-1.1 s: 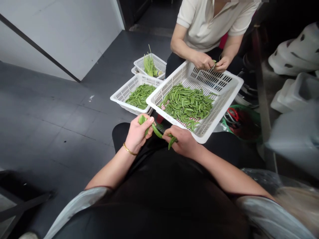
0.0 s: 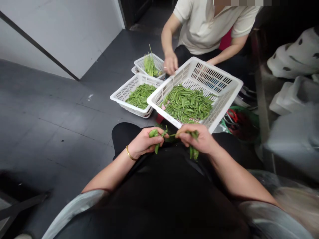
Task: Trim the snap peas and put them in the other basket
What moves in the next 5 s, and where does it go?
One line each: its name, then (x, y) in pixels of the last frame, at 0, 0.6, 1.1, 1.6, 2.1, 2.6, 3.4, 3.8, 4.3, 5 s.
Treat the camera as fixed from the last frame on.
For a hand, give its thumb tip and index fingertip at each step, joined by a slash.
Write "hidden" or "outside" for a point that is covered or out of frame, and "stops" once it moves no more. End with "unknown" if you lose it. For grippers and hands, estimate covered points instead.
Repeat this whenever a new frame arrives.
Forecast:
bunch of trimmed snap peas: (155, 137) (156, 144) (130, 122) (164, 136) (152, 133) (151, 130) (152, 138) (154, 137) (131, 126) (137, 125)
bunch of untrimmed snap peas: (193, 144) (180, 146) (184, 145) (177, 136) (185, 134) (169, 141) (196, 135) (167, 140) (180, 142) (189, 145)
left hand: (165, 139)/(166, 137) (165, 149)/(164, 149) (132, 115)/(133, 114) (180, 143)/(172, 143) (163, 131)/(158, 133) (161, 126)/(159, 128) (162, 139)/(165, 136) (166, 136)/(163, 137) (133, 119)/(133, 120) (152, 120)/(149, 122)
right hand: (179, 135)/(177, 138) (166, 139)/(167, 144) (168, 141)/(166, 132) (170, 120)/(171, 121) (173, 126)/(172, 118) (166, 135)/(166, 135) (183, 123)/(183, 125) (168, 133)/(165, 136) (166, 134)/(165, 124) (171, 136)/(168, 132)

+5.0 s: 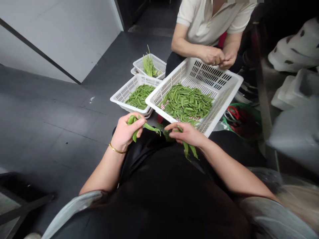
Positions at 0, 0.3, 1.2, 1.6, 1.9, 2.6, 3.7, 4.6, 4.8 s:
bunch of trimmed snap peas: (133, 125) (146, 135) (135, 130) (151, 141) (154, 144) (129, 126) (151, 139) (140, 131) (144, 132)
bunch of untrimmed snap peas: (186, 143) (179, 138) (174, 142) (178, 144) (184, 150) (181, 141) (181, 136) (189, 135) (175, 139)
left hand: (148, 120)/(145, 122) (161, 134)/(161, 134) (147, 124)/(146, 125) (161, 145)/(160, 145) (158, 151)/(161, 148) (133, 114)/(133, 120) (165, 140)/(161, 137) (146, 125)/(147, 124) (153, 128)/(151, 128)
right hand: (168, 135)/(166, 131) (166, 129)/(162, 125) (166, 134)/(162, 126) (163, 132)/(165, 137) (162, 143)/(166, 147) (166, 130)/(165, 129) (168, 129)/(167, 130) (180, 126)/(181, 130) (161, 135)/(160, 128)

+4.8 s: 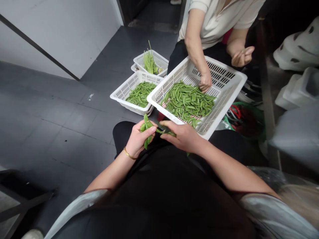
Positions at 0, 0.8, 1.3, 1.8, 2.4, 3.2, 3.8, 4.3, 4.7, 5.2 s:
bunch of trimmed snap peas: (147, 131) (127, 126) (150, 136) (161, 138) (158, 136) (153, 142) (140, 131) (148, 141) (148, 136) (137, 132)
bunch of untrimmed snap peas: (178, 139) (189, 136) (182, 132) (176, 131) (171, 128) (179, 130) (196, 123) (181, 130) (170, 134) (180, 134)
left hand: (157, 127)/(154, 127) (130, 114)/(130, 121) (165, 133)/(160, 132) (176, 138)/(171, 136) (171, 131)/(165, 132) (168, 139)/(160, 141) (146, 121)/(144, 124) (154, 138)/(155, 134) (153, 125)/(152, 128) (141, 120)/(144, 125)
right hand: (164, 135)/(163, 127) (173, 129)/(171, 131) (173, 109)/(171, 114) (176, 107)/(172, 114) (170, 114)/(169, 109) (171, 127)/(170, 128) (184, 120)/(182, 120) (167, 140)/(166, 142) (166, 129)/(164, 132) (168, 124)/(164, 124)

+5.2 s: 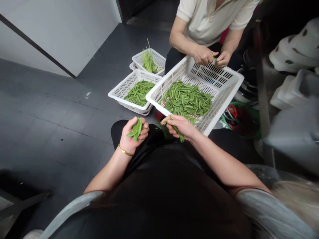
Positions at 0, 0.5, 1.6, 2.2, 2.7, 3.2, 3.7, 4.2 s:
bunch of trimmed snap peas: (136, 129) (164, 133) (146, 141) (143, 143) (148, 146) (125, 128) (141, 135) (160, 137)
bunch of untrimmed snap peas: (178, 132) (170, 127) (173, 130) (198, 124) (187, 128) (178, 131) (175, 125) (172, 126)
left hand: (140, 118)/(143, 123) (172, 138)/(168, 134) (158, 138)/(156, 140) (156, 141)/(154, 142) (160, 150)/(160, 147) (129, 118)/(128, 120) (153, 133)/(150, 131) (174, 134)/(168, 133)
right hand: (167, 122)/(163, 122) (166, 117)/(168, 118) (171, 136)/(171, 140) (188, 122)/(187, 127) (163, 144)/(171, 147) (169, 134)/(173, 139) (168, 127)/(176, 132) (168, 115)/(165, 115)

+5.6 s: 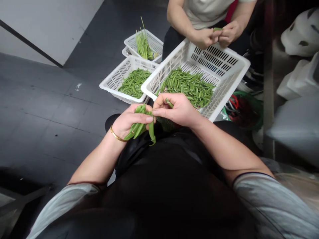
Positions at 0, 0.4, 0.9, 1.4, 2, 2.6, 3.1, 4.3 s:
bunch of trimmed snap peas: (138, 123) (135, 119) (141, 131) (141, 132) (147, 129) (146, 127) (143, 143) (143, 149)
bunch of untrimmed snap peas: (169, 104) (199, 105) (173, 120) (166, 126) hidden hidden hidden hidden
left hand: (154, 119)/(154, 118) (144, 107)/(141, 108) (151, 123)/(147, 123) (153, 125)/(150, 127) (160, 125)/(159, 119) (157, 119)/(154, 122) (159, 143)/(155, 142) (156, 155)/(158, 158)
right hand: (150, 109)/(156, 113) (182, 102)/(185, 106) (165, 119)/(165, 123) (160, 125)/(160, 128) (163, 106)/(155, 104) (161, 129)/(164, 132) (184, 115)/(182, 121) (161, 153)/(166, 146)

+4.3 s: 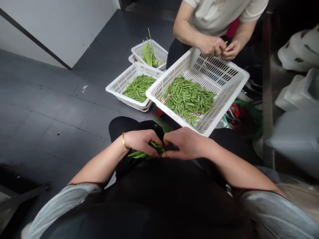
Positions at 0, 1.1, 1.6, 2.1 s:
bunch of trimmed snap peas: (146, 151) (126, 85) hidden hidden
handful of untrimmed snap peas: hidden hidden (172, 107) (183, 108)
left hand: (159, 158)/(160, 160) (129, 76)/(126, 78) (114, 89)/(116, 90) (113, 104)/(116, 104)
right hand: (163, 156)/(168, 150) (176, 115)/(178, 117) (165, 108)/(171, 103) (178, 99)/(181, 95)

